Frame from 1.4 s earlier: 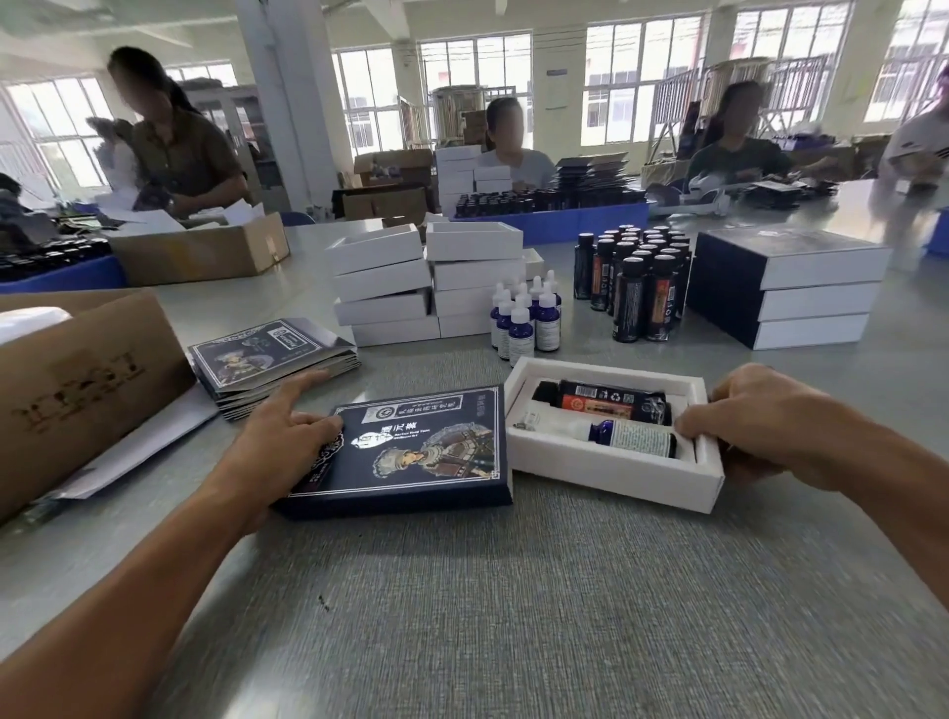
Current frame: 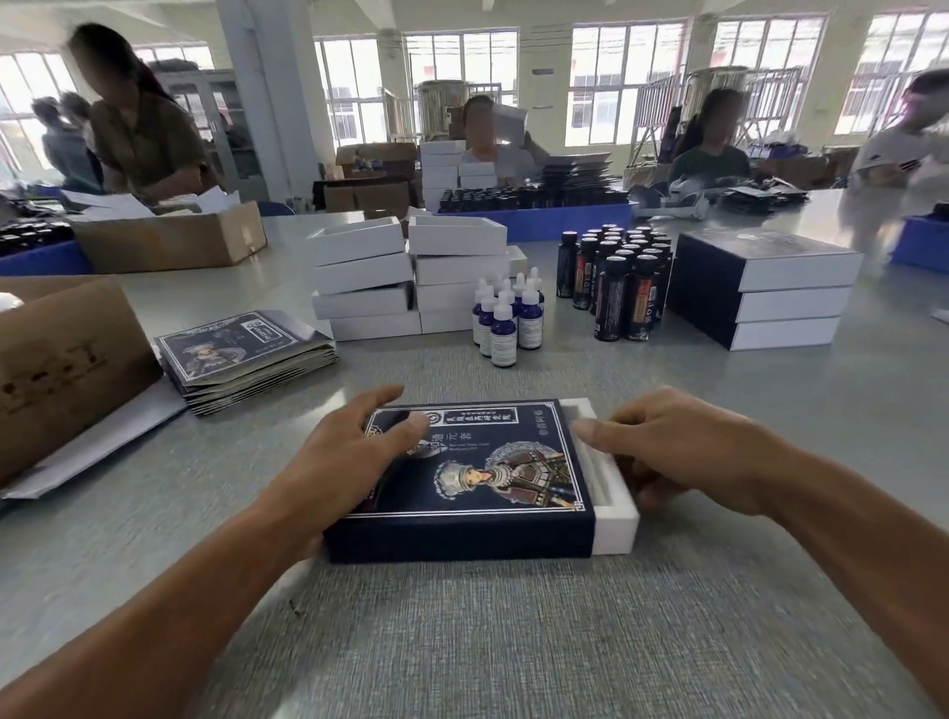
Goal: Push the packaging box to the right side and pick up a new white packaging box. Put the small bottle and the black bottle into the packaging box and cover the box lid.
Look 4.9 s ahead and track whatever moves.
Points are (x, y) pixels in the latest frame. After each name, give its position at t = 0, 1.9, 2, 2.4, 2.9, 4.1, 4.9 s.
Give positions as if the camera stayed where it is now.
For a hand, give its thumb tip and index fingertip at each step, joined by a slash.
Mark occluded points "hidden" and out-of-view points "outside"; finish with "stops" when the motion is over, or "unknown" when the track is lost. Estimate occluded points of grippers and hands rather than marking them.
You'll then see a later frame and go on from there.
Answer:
navy printed box sleeve: (463, 477) (740, 219) (751, 218) stops
white box tray: (605, 477) (768, 239) (800, 237) stops
white box tray: (457, 234) (457, 234) (457, 234) (457, 234) (457, 234) (480, 356) (475, 440)
blue dropper bottle: (503, 335) (503, 335) (503, 335) (501, 330) (528, 341) (577, 332) (469, 444)
right hand: (573, 427)/(583, 467) (776, 194)/(791, 219) (670, 263)/(681, 287) (483, 345)/(505, 338) (514, 355)/(525, 350) (559, 339)/(562, 350) (450, 421)/(463, 410)

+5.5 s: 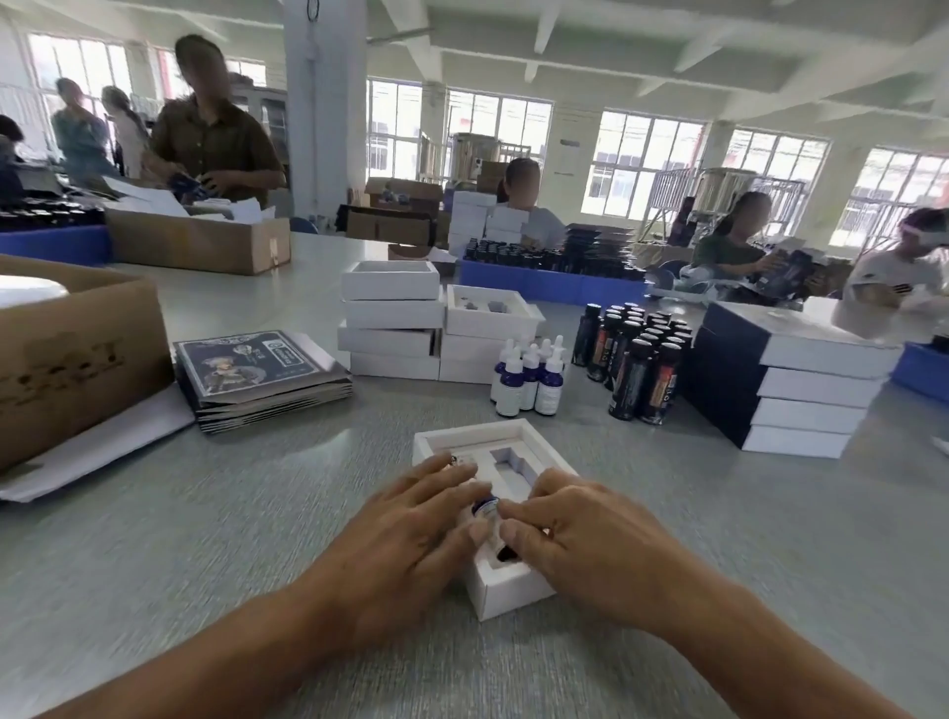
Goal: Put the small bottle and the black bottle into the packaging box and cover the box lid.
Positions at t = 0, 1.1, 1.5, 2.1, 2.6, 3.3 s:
white box tray: (501, 507) (565, 487) (563, 485) (553, 470) (555, 484) (539, 524)
blue dropper bottle: (497, 526) (551, 515) (547, 508) (529, 494) (533, 508) (542, 540)
black bottle with orange label: (661, 383) (667, 380) (662, 383) (663, 382) (665, 389) (571, 484)
left hand: (485, 520)/(498, 475) (552, 514)/(539, 513) (549, 524)/(550, 511) (550, 504)/(538, 546) (555, 522)/(562, 515) (556, 555)/(557, 510)
right hand: (489, 512)/(481, 512) (649, 411)/(674, 396) (652, 408)/(671, 403) (648, 410)/(656, 406) (644, 415)/(659, 413) (571, 507)/(566, 455)

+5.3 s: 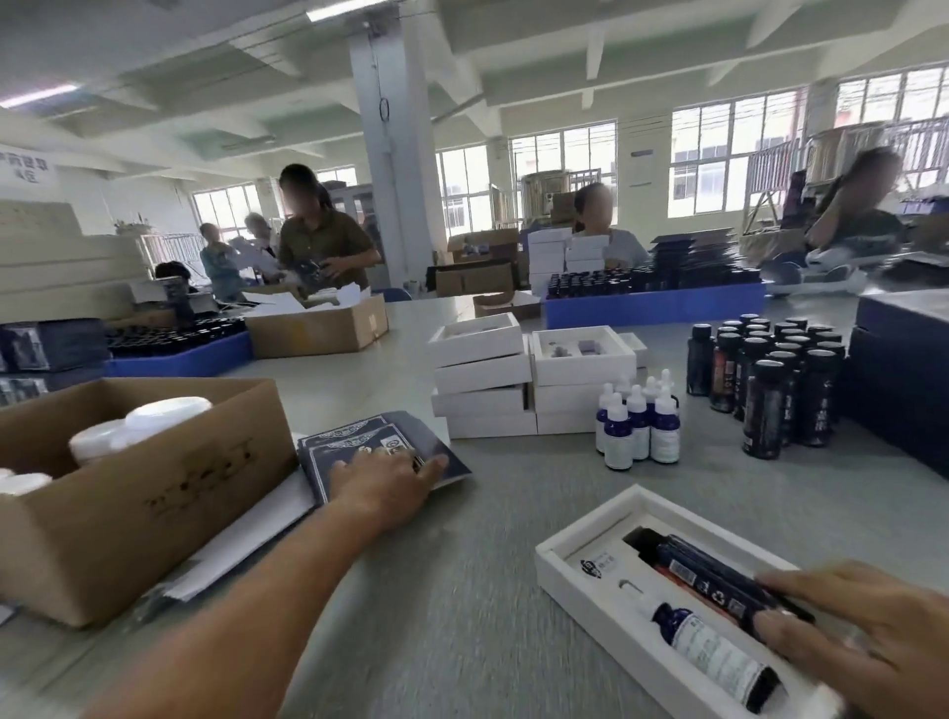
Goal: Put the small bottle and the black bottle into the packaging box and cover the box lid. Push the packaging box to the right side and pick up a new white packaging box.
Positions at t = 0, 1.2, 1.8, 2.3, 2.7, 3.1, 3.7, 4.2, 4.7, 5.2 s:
white box tray: hidden (749, 625) (750, 633) (756, 629) (837, 633) (825, 605) (863, 616) (825, 628) (822, 633) (822, 690)
navy printed box sleeve: hidden (513, 554) (518, 573) (535, 573) (534, 597) (558, 566) (507, 549) (502, 531) (505, 528) (510, 535)

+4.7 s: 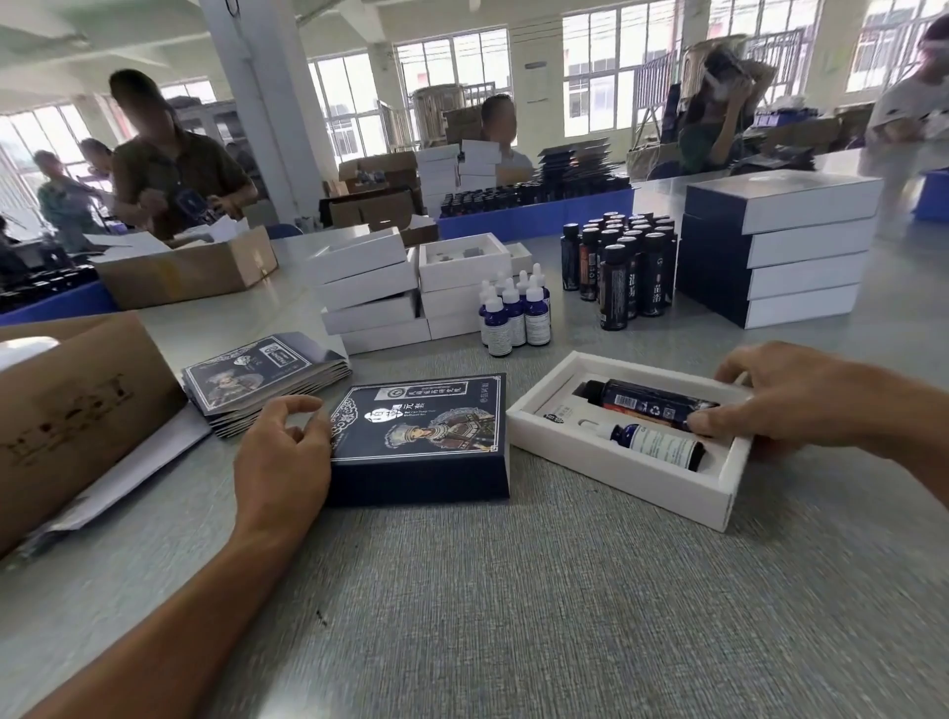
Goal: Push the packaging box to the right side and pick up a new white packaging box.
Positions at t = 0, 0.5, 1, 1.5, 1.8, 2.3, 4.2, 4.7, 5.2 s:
white box tray: (633, 434) (627, 468) (651, 464) (670, 466) (671, 465) (667, 459) hidden hidden (772, 169)
navy printed box sleeve: (420, 436) (428, 440) (441, 440) (454, 443) (453, 443) (462, 450) hidden hidden (742, 161)
left hand: (328, 406)/(323, 398) (336, 409)/(341, 403) (341, 407)/(352, 397) (349, 416)/(368, 404) (357, 415)/(380, 409) (429, 429)/(402, 384) unknown
right hand: (688, 429)/(706, 403) (667, 446)/(664, 412) (689, 440)/(675, 412) (707, 437)/(684, 406) (713, 436)/(682, 404) (692, 431)/(668, 379) unknown

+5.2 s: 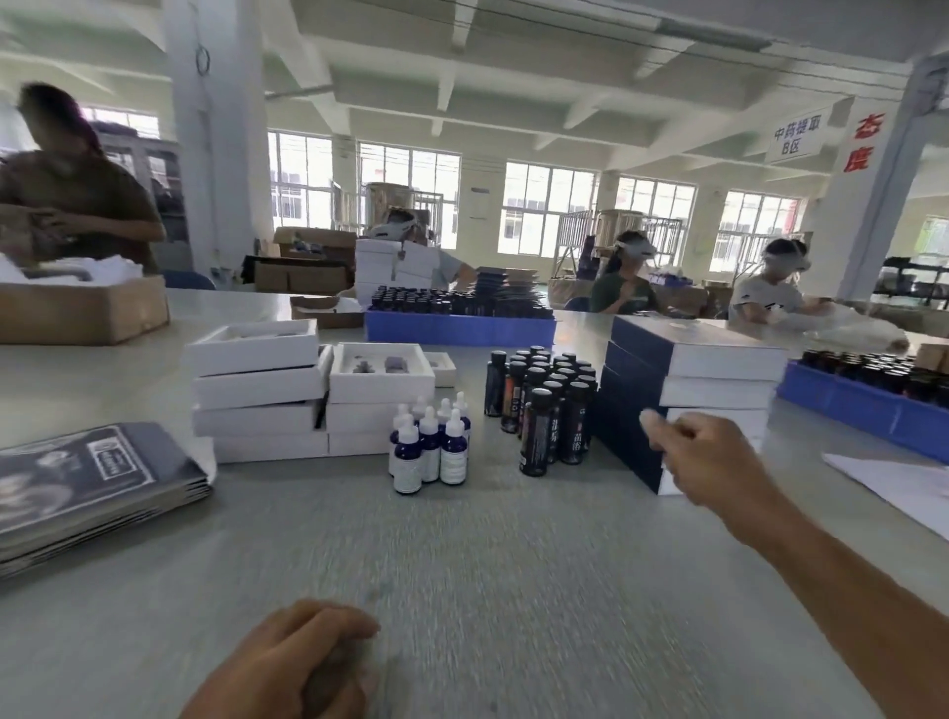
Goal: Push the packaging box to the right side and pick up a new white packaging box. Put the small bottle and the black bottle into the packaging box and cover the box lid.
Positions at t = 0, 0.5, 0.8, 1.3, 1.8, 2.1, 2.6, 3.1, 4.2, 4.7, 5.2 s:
white box tray: (255, 345) (255, 345) (261, 343) (264, 324) (390, 629) (403, 632) (398, 634) (391, 671) (371, 675) (410, 637) (414, 644)
blue dropper bottle: (454, 452) (454, 452) (454, 452) (454, 452) (454, 452) (454, 452) (451, 454) (373, 625) outside (382, 685) (380, 690)

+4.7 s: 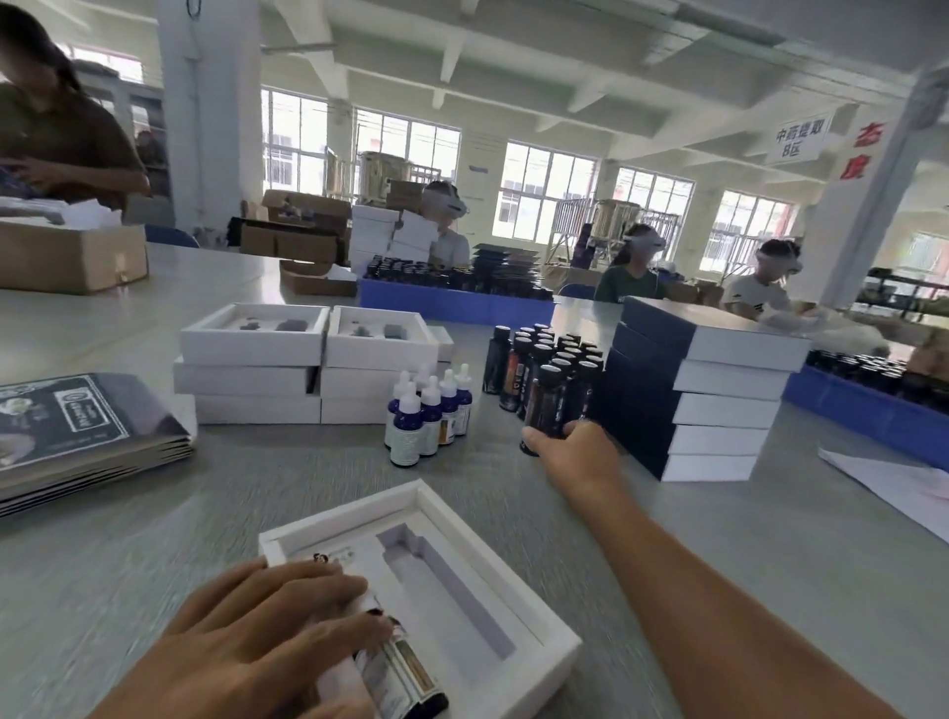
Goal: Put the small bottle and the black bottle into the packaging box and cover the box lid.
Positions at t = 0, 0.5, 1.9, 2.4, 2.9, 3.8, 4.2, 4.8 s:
white box tray: (420, 615) (416, 625) hidden hidden hidden (554, 628) (556, 616) (573, 641)
blue dropper bottle: (396, 667) (390, 673) hidden (589, 669) stops
black bottle with orange label: (541, 411) (540, 425) hidden hidden (563, 591) stops
navy printed box sleeve: (67, 422) (67, 422) (67, 422) hidden hidden outside outside (212, 663)

